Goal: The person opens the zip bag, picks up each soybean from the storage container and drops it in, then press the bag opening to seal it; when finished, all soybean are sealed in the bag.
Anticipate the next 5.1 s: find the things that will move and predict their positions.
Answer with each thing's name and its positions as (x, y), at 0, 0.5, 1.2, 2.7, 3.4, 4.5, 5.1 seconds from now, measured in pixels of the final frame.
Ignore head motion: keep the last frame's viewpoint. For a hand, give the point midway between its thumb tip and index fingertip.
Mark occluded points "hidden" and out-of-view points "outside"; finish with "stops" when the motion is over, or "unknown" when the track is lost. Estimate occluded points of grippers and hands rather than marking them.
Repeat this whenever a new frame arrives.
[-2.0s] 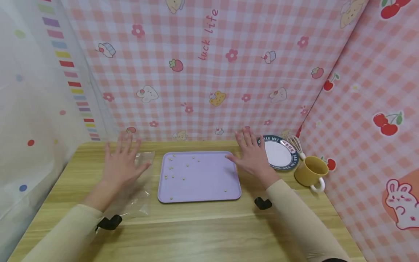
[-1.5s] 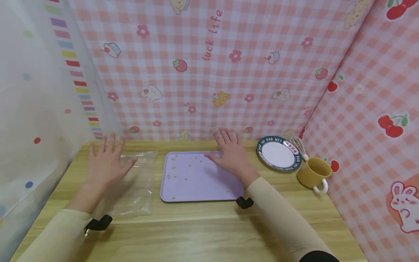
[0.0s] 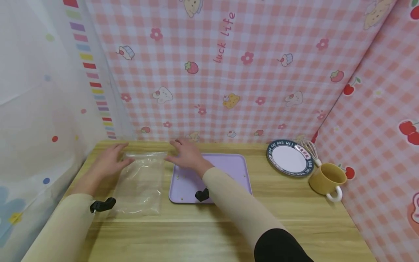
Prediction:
clear plastic zip bag: (140, 184) (140, 184) (140, 186) (173, 195) (205, 202) (216, 208) (208, 209)
left hand: (134, 150) (138, 154) (137, 155) (162, 156) (193, 162) (207, 168) (209, 171)
right hand: (169, 148) (159, 153) (159, 156) (190, 153) (220, 159) (224, 164) (218, 166)

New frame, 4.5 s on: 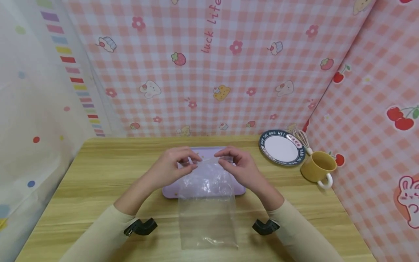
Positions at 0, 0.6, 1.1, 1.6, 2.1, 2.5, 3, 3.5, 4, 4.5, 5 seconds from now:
clear plastic zip bag: (207, 204) (199, 206) (196, 208) (197, 210) (197, 211) (195, 209) (190, 211) (190, 211) (190, 212) (189, 210) (187, 208)
left hand: (199, 163) (200, 166) (201, 166) (201, 168) (202, 170) (202, 173) (200, 169) (201, 170) (200, 169) (200, 170) (198, 177)
right hand: (216, 158) (210, 160) (206, 165) (207, 164) (208, 165) (209, 163) (208, 167) (208, 167) (207, 167) (208, 165) (211, 165)

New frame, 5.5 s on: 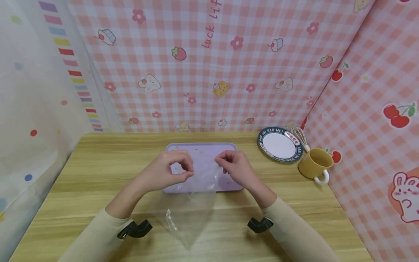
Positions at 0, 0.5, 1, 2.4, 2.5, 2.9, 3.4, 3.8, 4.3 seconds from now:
clear plastic zip bag: (186, 201) (183, 191) (178, 185) (178, 176) (179, 175) (174, 169) (169, 167) (162, 166) (160, 164)
left hand: (191, 173) (186, 170) (184, 172) (186, 161) (185, 161) (175, 159) (178, 161) (178, 158) (173, 157)
right hand: (214, 159) (216, 162) (207, 172) (203, 172) (202, 172) (201, 171) (199, 170) (188, 166) (187, 163)

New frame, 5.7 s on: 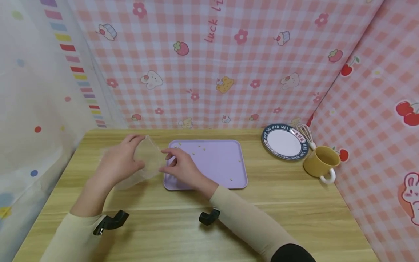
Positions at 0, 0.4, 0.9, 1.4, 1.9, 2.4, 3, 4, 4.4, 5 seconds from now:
clear plastic zip bag: (136, 163) (132, 164) (130, 163) (129, 161) (132, 158) (138, 156) (137, 156) (132, 155) (136, 155) (137, 155)
small yellow soybean: hidden hidden (189, 168) (189, 168) (188, 168) (189, 168) (189, 168) (150, 145) (148, 144) hidden
right hand: (162, 159) (179, 156) (189, 161) (189, 166) (189, 166) (189, 166) (189, 166) (153, 145) (150, 143) (150, 143)

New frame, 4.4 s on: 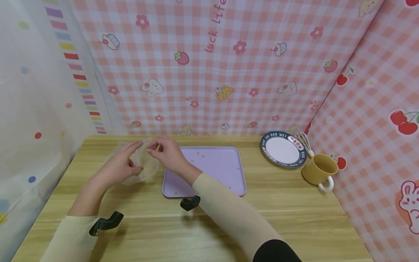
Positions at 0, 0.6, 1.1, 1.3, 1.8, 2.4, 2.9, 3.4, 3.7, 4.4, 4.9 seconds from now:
small yellow soybean: (175, 194) (175, 194) (175, 194) (175, 194) (175, 194) (175, 194) (175, 194) (176, 193) (178, 185) (163, 170) (152, 156)
right hand: (150, 149) (150, 149) (159, 159) (165, 172) (174, 188) (175, 189) (175, 190) (177, 189) (180, 183) (165, 168) (154, 155)

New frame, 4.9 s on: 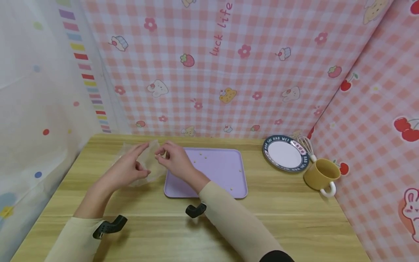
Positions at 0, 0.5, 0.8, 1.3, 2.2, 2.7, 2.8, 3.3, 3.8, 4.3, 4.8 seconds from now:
clear plastic zip bag: (140, 163) (140, 163) (141, 162) (143, 160) (144, 156) (145, 156) (144, 156) (144, 155) (144, 155) (145, 157) (146, 159)
small yellow soybean: (231, 189) (231, 189) (231, 189) (231, 189) hidden hidden hidden (231, 188) (227, 180) (209, 166) (186, 159)
right hand: (158, 155) (155, 155) (156, 156) (169, 163) (220, 178) (230, 185) (230, 185) (230, 186) (226, 180) (209, 165) (188, 158)

